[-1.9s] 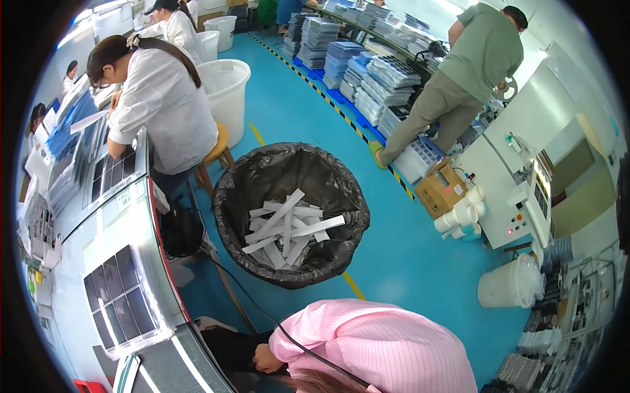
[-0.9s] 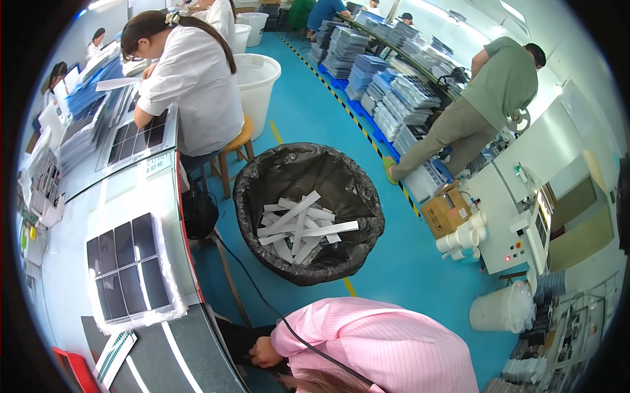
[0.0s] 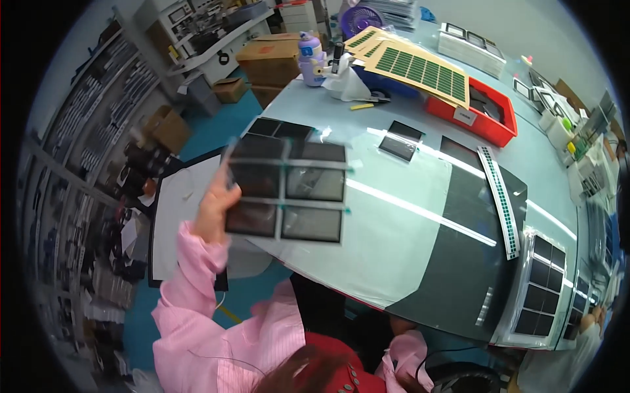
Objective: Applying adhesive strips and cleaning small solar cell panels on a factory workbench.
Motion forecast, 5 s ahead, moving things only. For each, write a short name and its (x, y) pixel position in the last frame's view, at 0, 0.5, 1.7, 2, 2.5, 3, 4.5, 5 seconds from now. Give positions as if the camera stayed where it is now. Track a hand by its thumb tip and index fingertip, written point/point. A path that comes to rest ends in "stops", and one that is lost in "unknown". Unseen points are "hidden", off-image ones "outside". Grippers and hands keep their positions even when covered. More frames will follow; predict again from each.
clear sheet of dark panels with green tabs: (286, 191) (264, 159) stops
clear sheet of eight dark panels: (541, 287) (541, 287) (541, 287) (541, 287) (538, 288) (544, 293) (539, 285) (588, 230)
left hand: (239, 187)/(237, 154) (225, 164)/(231, 148) (305, 132)/(326, 111) (505, 302)/(526, 291) (507, 324)/(520, 310) (526, 305)/(543, 314) (516, 308)/(525, 310) unknown
right hand: (375, 301)/(380, 295) (399, 296)/(405, 293) (385, 298)/(389, 292) (394, 292)/(398, 285) (401, 295)/(404, 286) (396, 290)/(399, 282) (398, 289)/(403, 283) (402, 303)/(407, 299)

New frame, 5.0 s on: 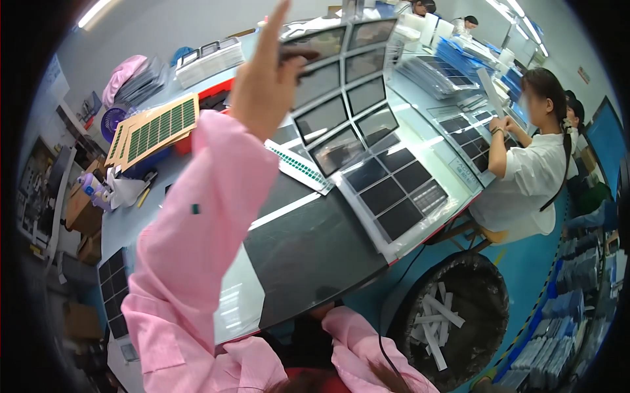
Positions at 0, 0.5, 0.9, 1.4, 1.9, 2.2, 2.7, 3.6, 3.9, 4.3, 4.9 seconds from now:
clear sheet of eight dark panels: (344, 90) (245, 254) (249, 259) (232, 275) (217, 282) stops
small amber scraper: hidden hidden hidden (290, 319) (280, 296) (283, 291) (289, 289) (259, 288) (258, 309) (253, 303) (246, 295)
left hand: (330, 55)/outside (241, 319)/(260, 312) (234, 323)/(244, 312) (218, 334)/(225, 325) (224, 346)/(219, 334) (249, 310)/(249, 301) (257, 308)/(257, 290) (252, 297)/(246, 289) (253, 315)/(248, 308) (258, 329)/(258, 322) (241, 302)/(235, 296)
right hand: (320, 292)/(320, 285) (300, 302)/(298, 296) (305, 348)/(292, 341) (289, 324)/(282, 306) (285, 296)/(274, 276) (288, 293)/(280, 275) (288, 295)/(285, 278) (294, 344)/(292, 338) (389, 390)/(385, 386) (320, 389)/(318, 385) (259, 365)/(265, 364)

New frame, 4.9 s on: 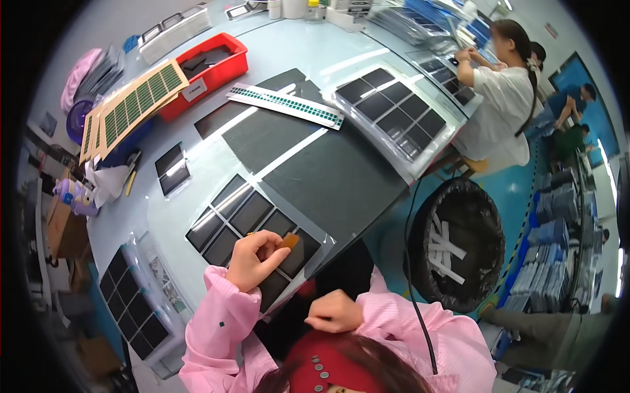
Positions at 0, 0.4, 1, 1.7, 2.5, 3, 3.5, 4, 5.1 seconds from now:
small amber scraper: (289, 242) (307, 262) (328, 231) (316, 233) (303, 285) hidden hidden hidden (300, 294)
left hand: (285, 252)/(277, 246) (301, 269)/(298, 261) (297, 253)/(302, 240) (296, 252)/(298, 246) (293, 251)/(292, 238) (355, 302)/(357, 297) (350, 302)/(354, 297) (351, 302)/(352, 297) (261, 263)/(261, 258)
right hand: (309, 320)/(314, 318) (312, 264)/(312, 254) (331, 234)/(325, 215) (317, 238)/(306, 220) (314, 289)/(298, 281) (290, 358)/(294, 354) (242, 328)/(244, 328) (256, 293)/(255, 291) (307, 298)/(289, 285)

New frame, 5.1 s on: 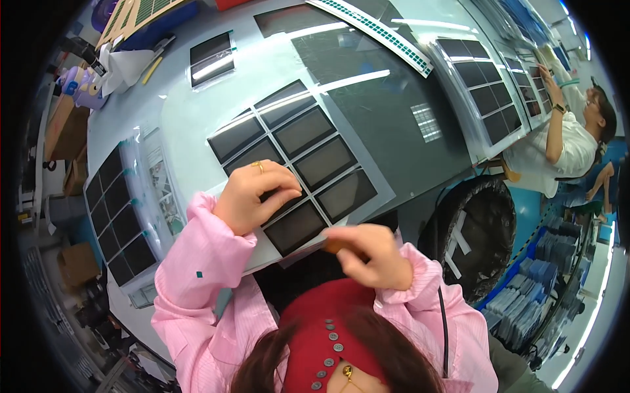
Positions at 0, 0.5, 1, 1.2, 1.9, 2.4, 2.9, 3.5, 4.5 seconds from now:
clear sheet of eight dark panels: (289, 164) (295, 165) (296, 164) (296, 164) (296, 164) (296, 164) (296, 164) (296, 164) (299, 172)
small amber scraper: (335, 246) (333, 207) (326, 212) (323, 210) (327, 211) (344, 203) (311, 172) (297, 171) (354, 175)
left hand: (295, 195)/(297, 189) (293, 222)/(299, 216) (293, 221)/(293, 212) (282, 196)/(280, 193) (296, 223)/(305, 192) (293, 218)/(309, 203) (277, 190)/(282, 180) (276, 194)/(281, 186) (229, 137)/(226, 126)
right hand: (341, 251)/(327, 232) (334, 215)/(323, 191) (327, 217)/(314, 196) (328, 215)/(315, 196) (327, 217)/(318, 196) (343, 211)/(335, 186) (314, 182)/(306, 156) (300, 178)/(288, 156) (358, 181)/(352, 157)

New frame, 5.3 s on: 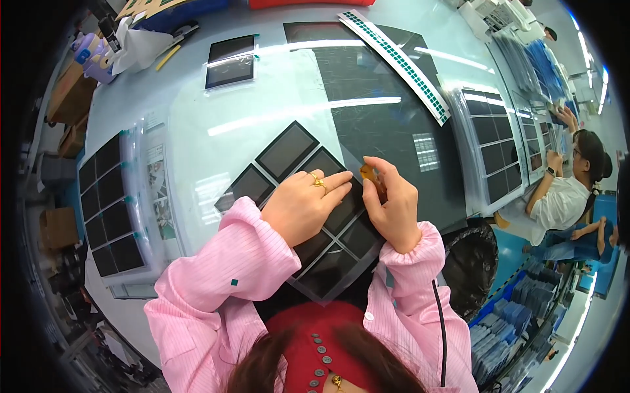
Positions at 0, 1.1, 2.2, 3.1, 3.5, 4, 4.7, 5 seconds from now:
small amber scraper: (369, 174) (351, 229) (361, 177) (369, 145) (330, 146) (337, 154) (336, 127) (311, 118)
left hand: (332, 201)/(344, 189) (301, 181)/(309, 166) (302, 178)/(310, 166) (302, 180)/(315, 165) (302, 182)/(318, 164) (285, 162)/(292, 147) (276, 155)/(288, 135) (279, 153)/(290, 137)
right hand: (368, 179)/(368, 158) (356, 242)/(348, 231) (363, 181)/(354, 166) (372, 153)/(359, 129) (338, 153)/(321, 132) (342, 162)/(324, 142) (343, 135)/(326, 114) (319, 125)/(302, 105)

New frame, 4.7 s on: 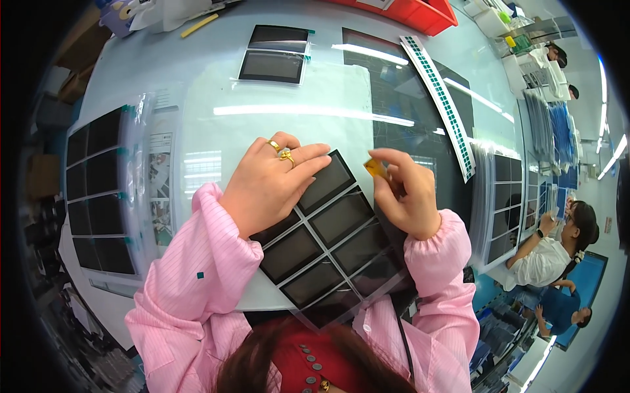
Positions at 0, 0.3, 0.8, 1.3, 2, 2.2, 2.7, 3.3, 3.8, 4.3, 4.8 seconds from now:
small amber scraper: (375, 168) (351, 149) (342, 155) (347, 164) (368, 160) (392, 157) (322, 226) (314, 228) (311, 203) (293, 192) (303, 207)
left hand: (301, 178)/(322, 162) (306, 177)/(323, 165) (303, 179)/(321, 170) (307, 176)/(317, 169) (322, 205)/(340, 197) (297, 212)/(312, 205) (285, 247)/(293, 238) (264, 218)/(271, 210) (258, 209)/(269, 200) (263, 212)/(268, 203) (264, 207)/(270, 189)
right hand: (378, 176)/(370, 152) (356, 158)/(346, 133) (346, 164)/(334, 139) (354, 170)/(341, 147) (358, 175)/(368, 144) (385, 169)/(392, 144) (325, 237)/(315, 213) (321, 238)/(309, 217) (318, 212)/(304, 186) (298, 202)/(283, 177) (308, 213)/(294, 186)

